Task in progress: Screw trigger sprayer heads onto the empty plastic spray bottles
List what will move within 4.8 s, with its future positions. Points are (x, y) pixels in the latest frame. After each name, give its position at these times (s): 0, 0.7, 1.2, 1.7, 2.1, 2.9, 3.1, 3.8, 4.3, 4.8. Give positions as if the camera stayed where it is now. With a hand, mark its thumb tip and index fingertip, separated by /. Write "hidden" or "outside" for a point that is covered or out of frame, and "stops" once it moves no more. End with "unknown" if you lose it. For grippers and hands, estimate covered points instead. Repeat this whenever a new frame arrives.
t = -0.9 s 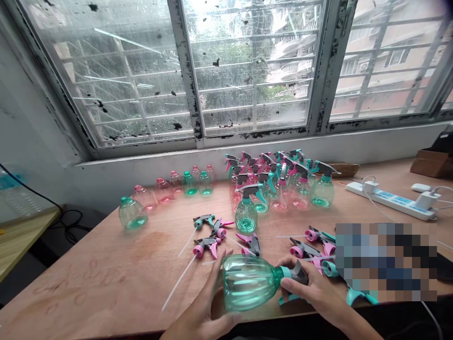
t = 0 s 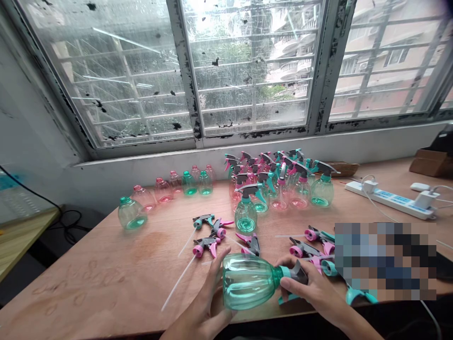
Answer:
left hand: (235, 308)/(227, 252) (239, 317)/(226, 251) (237, 314)/(225, 252) (237, 312)/(225, 251) (238, 319)/(223, 251) (238, 305)/(224, 249) (234, 303)/(222, 250) (239, 310)/(222, 247) (239, 316)/(225, 251) (242, 315)/(226, 249)

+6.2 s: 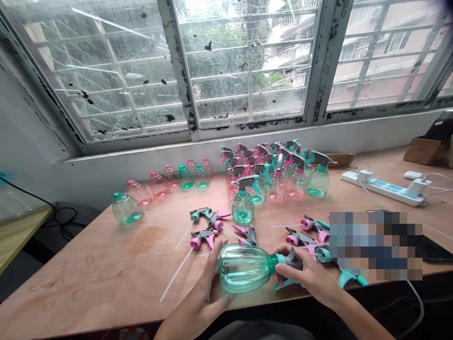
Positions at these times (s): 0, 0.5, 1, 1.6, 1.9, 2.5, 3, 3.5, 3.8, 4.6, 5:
green translucent plastic bottle: (246, 268) (246, 268) (245, 266) (246, 268) (246, 272) (246, 272) (244, 271) (246, 276) (246, 277) (247, 273) (248, 277)
teal and gray trigger sprayer head: (291, 263) (291, 264) (291, 263) (291, 264) (291, 264) (291, 264) (291, 265) (293, 273) stops
left hand: (232, 293)/(220, 241) (232, 296)/(220, 242) (231, 282)/(230, 245) (229, 293)/(222, 245) (232, 312)/(223, 246) (230, 308)/(223, 248) (227, 302)/(218, 244) (230, 306)/(220, 245) (230, 303)/(223, 245) (231, 307)/(223, 246) (233, 316)/(222, 246)
right hand: (274, 265)/(272, 259) (275, 265)/(272, 259) (274, 265)/(273, 258) (274, 265)/(272, 257) (274, 266)/(272, 260) (274, 266)/(272, 260) (274, 266)/(272, 259) (275, 274)/(277, 270) (276, 276)/(278, 274) (276, 270)/(276, 265) (276, 275)/(279, 272)

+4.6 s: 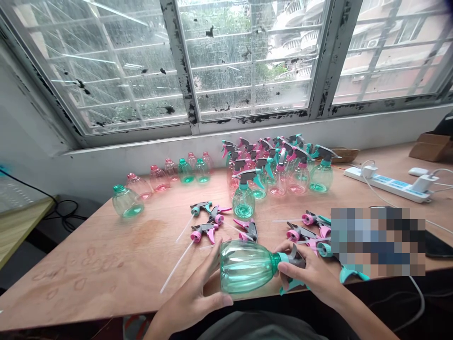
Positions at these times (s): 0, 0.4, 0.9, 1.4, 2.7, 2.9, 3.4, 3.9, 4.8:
green translucent plastic bottle: (247, 266) (248, 271) (250, 271) (251, 271) (245, 269) (247, 274) (252, 279) (279, 202) (265, 200)
teal and gray trigger sprayer head: (294, 263) (294, 266) (295, 264) (296, 263) (292, 265) (295, 266) (300, 267) (317, 192) (266, 174)
left hand: (231, 299)/(223, 240) (233, 308)/(222, 239) (231, 310)/(224, 241) (235, 314)/(226, 241) (233, 306)/(223, 237) (239, 314)/(231, 246) (236, 310)/(231, 260) (236, 294)/(225, 238) unknown
right hand: (277, 264)/(276, 258) (277, 269)/(279, 265) (277, 264)/(280, 263) (278, 261)/(280, 262) (275, 275)/(275, 266) (278, 274)/(277, 266) (285, 273)/(281, 262) (298, 202)/(317, 198) (266, 181)/(272, 176)

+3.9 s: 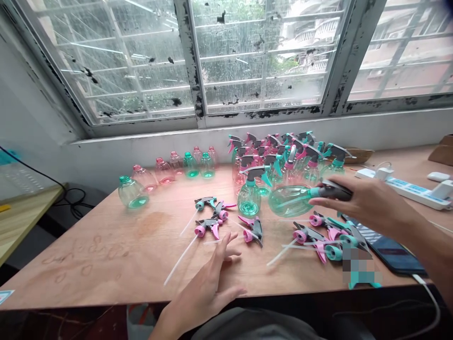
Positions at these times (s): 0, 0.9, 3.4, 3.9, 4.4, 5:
green translucent plastic bottle: (289, 200) (273, 198) stops
teal and gray trigger sprayer head: (331, 192) (275, 171) (284, 174) stops
green translucent plastic bottle: (133, 194) (133, 194) (148, 219) (243, 269) (248, 275) (248, 271)
teal and gray trigger sprayer head: (352, 236) (352, 236) hidden hidden (336, 272) (295, 253)
right hand: (309, 202)/(330, 199) (274, 178)/(280, 173) unknown

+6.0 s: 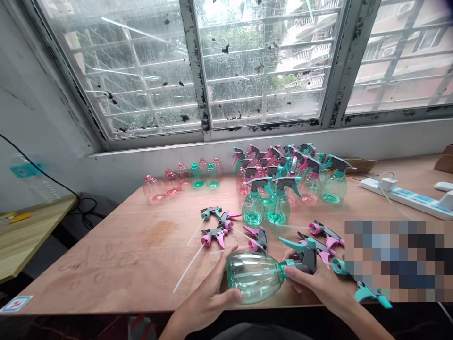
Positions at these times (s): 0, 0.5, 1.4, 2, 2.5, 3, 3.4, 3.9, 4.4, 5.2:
left hand: (244, 294)/(238, 247) (252, 317)/(236, 243) (239, 284)/(236, 244) (243, 294)/(236, 245) (249, 313)/(237, 245) (238, 288)/(237, 247) (247, 317)/(238, 246) (240, 292)/(237, 247) (249, 316)/(238, 245) (249, 323)/(240, 246)

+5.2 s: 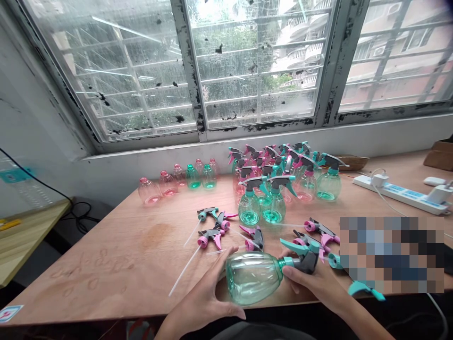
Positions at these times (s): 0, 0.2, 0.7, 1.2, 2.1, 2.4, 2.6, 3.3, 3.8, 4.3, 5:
left hand: (245, 323)/(236, 247) (243, 312)/(234, 246) (245, 306)/(233, 245) (240, 302)/(230, 243) (239, 302)/(227, 243) (240, 301)/(228, 243) (241, 298)/(227, 239) (243, 305)/(226, 240) (241, 305)/(226, 241) (243, 308)/(228, 244) (241, 310)/(229, 245)
right hand: (283, 265)/(280, 264) (282, 267)/(280, 266) (282, 268)/(279, 267) (282, 266)/(282, 268) (278, 273)/(286, 285) (278, 272)/(276, 264) (277, 271)/(277, 268) (279, 274)/(289, 286) (278, 275)/(290, 286) (278, 275)/(290, 287) (280, 275)/(294, 289)

